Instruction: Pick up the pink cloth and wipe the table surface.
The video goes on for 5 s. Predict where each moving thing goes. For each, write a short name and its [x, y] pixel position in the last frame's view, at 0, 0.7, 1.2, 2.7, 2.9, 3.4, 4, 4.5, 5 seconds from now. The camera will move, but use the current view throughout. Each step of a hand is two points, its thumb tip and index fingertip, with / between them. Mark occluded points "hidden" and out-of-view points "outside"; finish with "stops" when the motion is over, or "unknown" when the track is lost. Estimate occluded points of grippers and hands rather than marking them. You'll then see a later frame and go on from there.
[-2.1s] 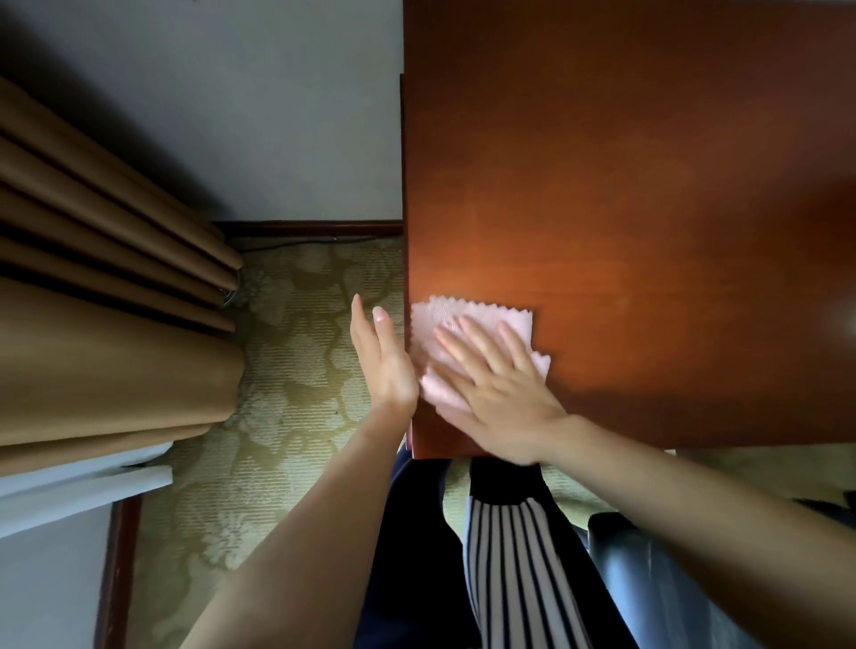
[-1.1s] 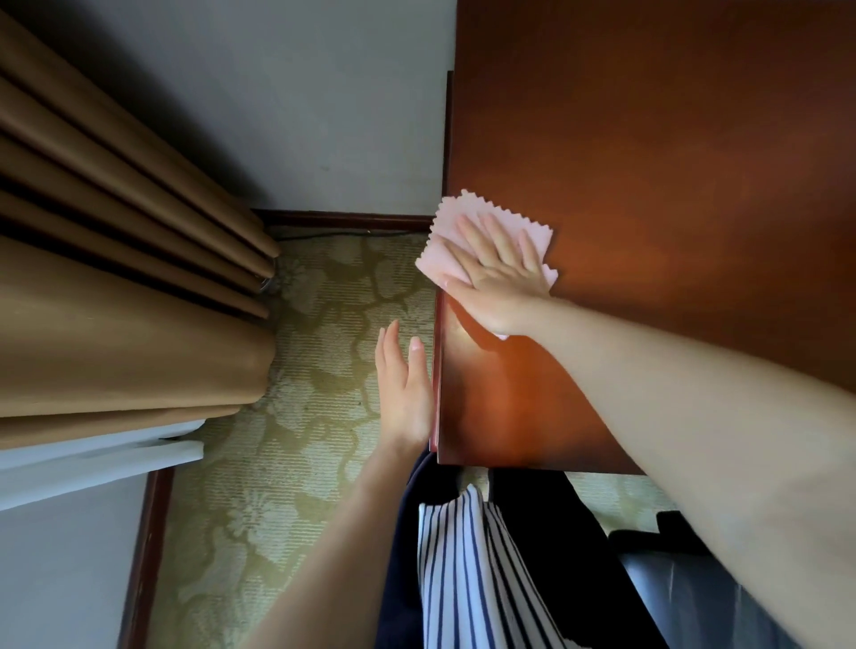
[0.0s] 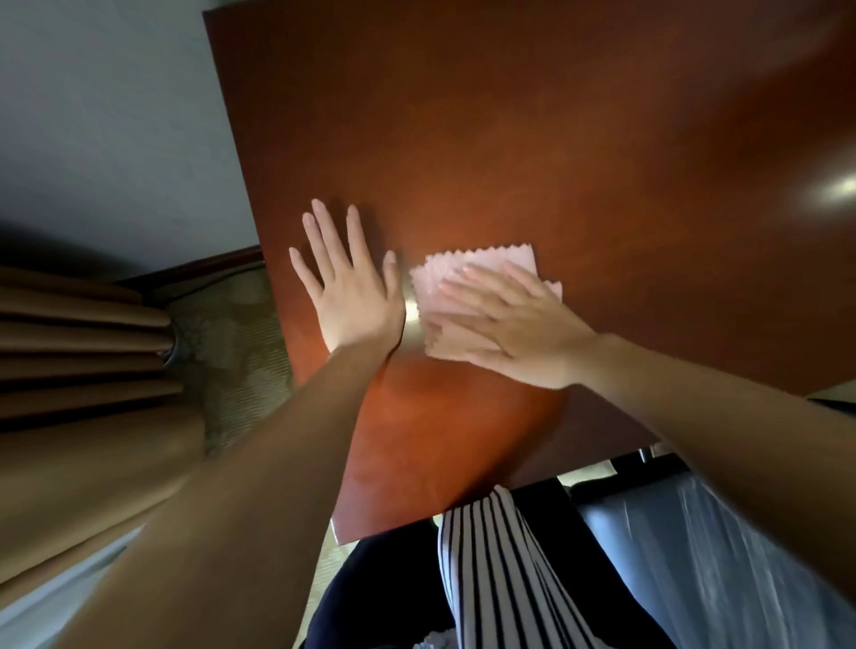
pink cloth with zigzag edges: [481, 302] [490, 248] [506, 365] [496, 269] [497, 266] [433, 105] [437, 140] [431, 370] [356, 214]
left hand: [382, 251]/[341, 210] [379, 246]/[340, 205] [378, 253]/[345, 208] [409, 171]/[378, 122] [383, 166]/[348, 128] [389, 150]/[351, 126] [375, 146]/[345, 126] [305, 270]/[256, 246] [310, 257]/[253, 236]
right hand: [465, 347]/[439, 296] [451, 296]/[445, 241] [489, 414]/[463, 367] [459, 315]/[450, 264] [468, 303]/[449, 262] [406, 144]/[385, 93] [398, 175]/[390, 123] [412, 424]/[381, 381] [336, 259]/[306, 213]

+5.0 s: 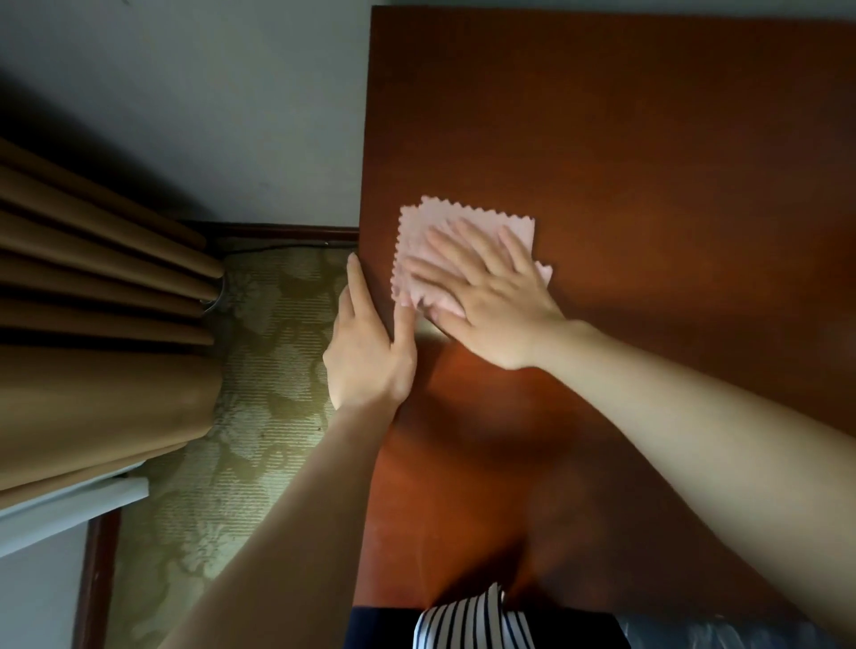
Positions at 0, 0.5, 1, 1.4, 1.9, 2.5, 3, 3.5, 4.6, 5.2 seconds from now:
pink cloth with zigzag edges: [467, 260] [477, 252] [572, 465] [649, 442] [761, 258] [716, 416] [656, 561] outside outside outside
left hand: [407, 292]/[352, 249] [403, 289]/[350, 250] [517, 365]/[489, 293] [602, 336]/[583, 268] [686, 296]/[658, 236] [690, 307]/[684, 251] [685, 431]/[711, 374] [724, 495]/[755, 436] [811, 429]/[839, 368] [801, 425]/[836, 378]
right hand: [430, 299]/[415, 243] [425, 285]/[435, 228] [511, 488]/[526, 429] [599, 463]/[608, 405] [710, 264]/[729, 218] [642, 430]/[670, 385] [605, 579]/[610, 515] outside outside outside

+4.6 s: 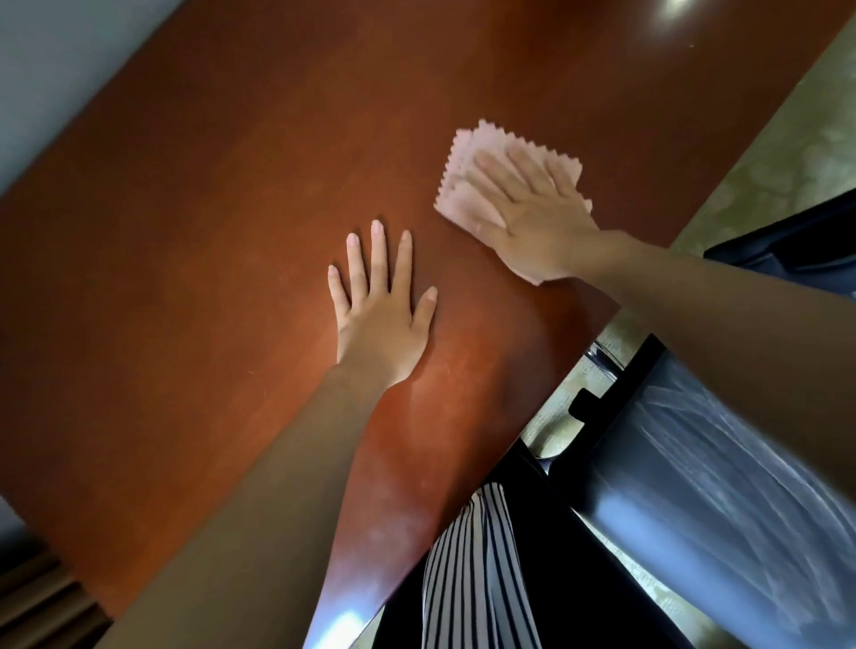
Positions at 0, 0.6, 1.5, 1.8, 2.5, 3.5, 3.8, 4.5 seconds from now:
pink cloth with zigzag edges: [514, 195] [481, 196] [306, 646] outside [427, 550] [550, 205] [435, 326] [578, 385]
left hand: [426, 284]/[397, 228] [413, 291]/[401, 238] [204, 634]/[194, 567] outside/[157, 603] [368, 552]/[365, 480] [446, 276]/[423, 224] [361, 350]/[338, 299] [477, 391]/[462, 330]
right hand: [474, 212]/[470, 158] [445, 223]/[438, 171] outside/[258, 616] outside [405, 597]/[405, 495] [498, 219]/[506, 163] [385, 355]/[386, 293] [569, 406]/[578, 339]

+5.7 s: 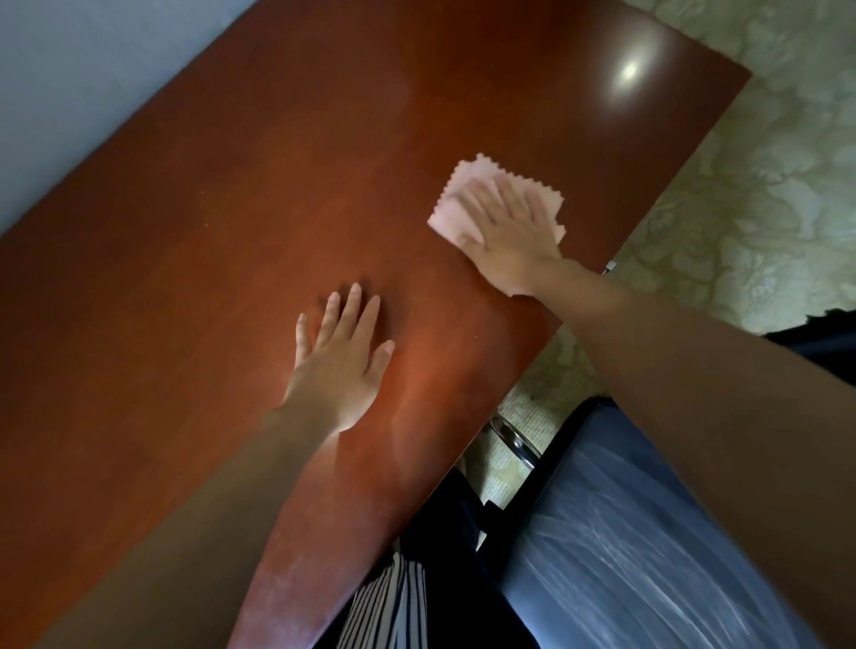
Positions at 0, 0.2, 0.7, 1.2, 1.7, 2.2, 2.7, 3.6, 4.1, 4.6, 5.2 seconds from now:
pink cloth with zigzag edges: [496, 217] [464, 293] [525, 378] [513, 236] [326, 300] [378, 439] [487, 375] [311, 168] [215, 240] [294, 407] [401, 511]
left hand: [385, 337]/[371, 290] [385, 359]/[371, 308] [386, 368]/[370, 313] [383, 359]/[374, 312] [274, 380]/[246, 343] [252, 382]/[247, 337] [256, 387]/[252, 342] [171, 330]/[183, 303] [143, 348]/[147, 318] [178, 390]/[182, 359] [294, 467]/[302, 417]
right hand: [460, 237]/[457, 189] [431, 328]/[419, 277] [511, 408]/[504, 354] [470, 239]/[476, 195] [292, 332]/[278, 289] [365, 489]/[343, 447] [467, 400]/[458, 349] [276, 186]/[271, 148] [194, 275]/[173, 246] [296, 454]/[266, 423] [388, 556]/[371, 501]

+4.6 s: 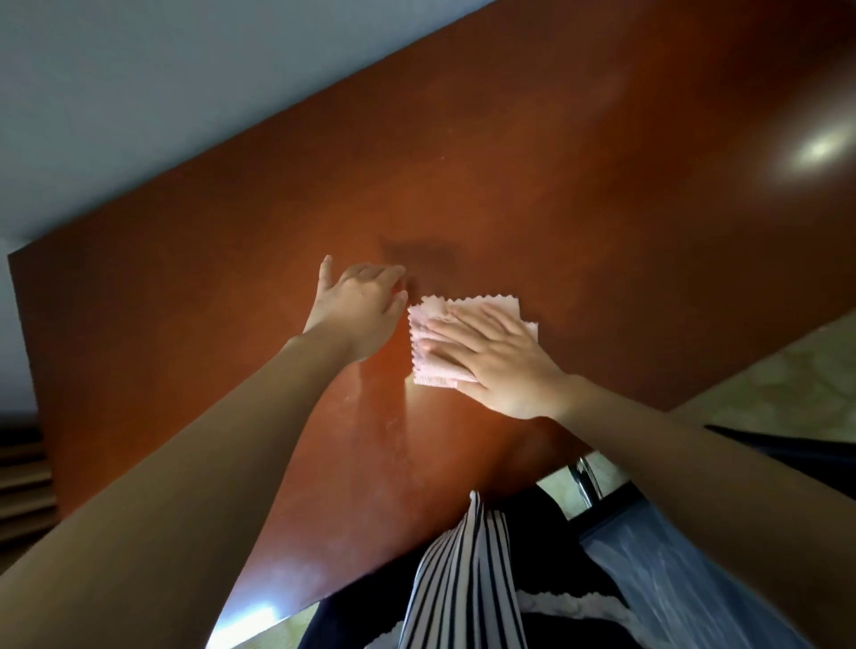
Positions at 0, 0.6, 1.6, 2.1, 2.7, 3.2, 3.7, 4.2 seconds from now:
pink cloth with zigzag edges: [468, 343] [533, 471] [836, 283] outside [652, 293] [719, 342] [752, 183] [754, 107]
left hand: [402, 287]/[402, 264] [470, 390]/[482, 352] [701, 321]/[731, 273] [699, 293]/[726, 257] [606, 291]/[610, 248] [613, 278]/[632, 235] [647, 206]/[663, 165] [677, 161]/[670, 143]
right hand: [459, 382]/[436, 346] [509, 503]/[506, 450] [812, 278]/[846, 243] [831, 189]/outside [608, 293]/[623, 245] [681, 337]/[682, 306] [713, 172]/[738, 132] [723, 98]/[746, 61]

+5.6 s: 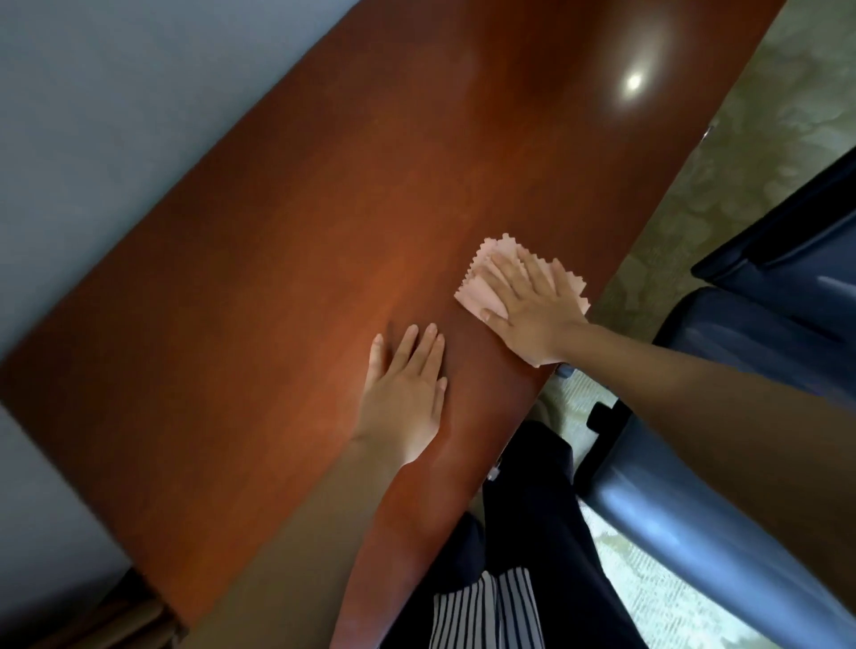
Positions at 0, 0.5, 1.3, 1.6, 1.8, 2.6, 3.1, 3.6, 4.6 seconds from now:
pink cloth with zigzag edges: [520, 294] [447, 430] [359, 607] outside outside outside outside outside outside
left hand: [440, 369]/[436, 324] [377, 518]/[367, 460] outside outside outside outside outside outside outside
right hand: [483, 305]/[483, 259] [409, 451]/[404, 394] outside/[306, 584] outside outside outside outside outside/[188, 648] outside

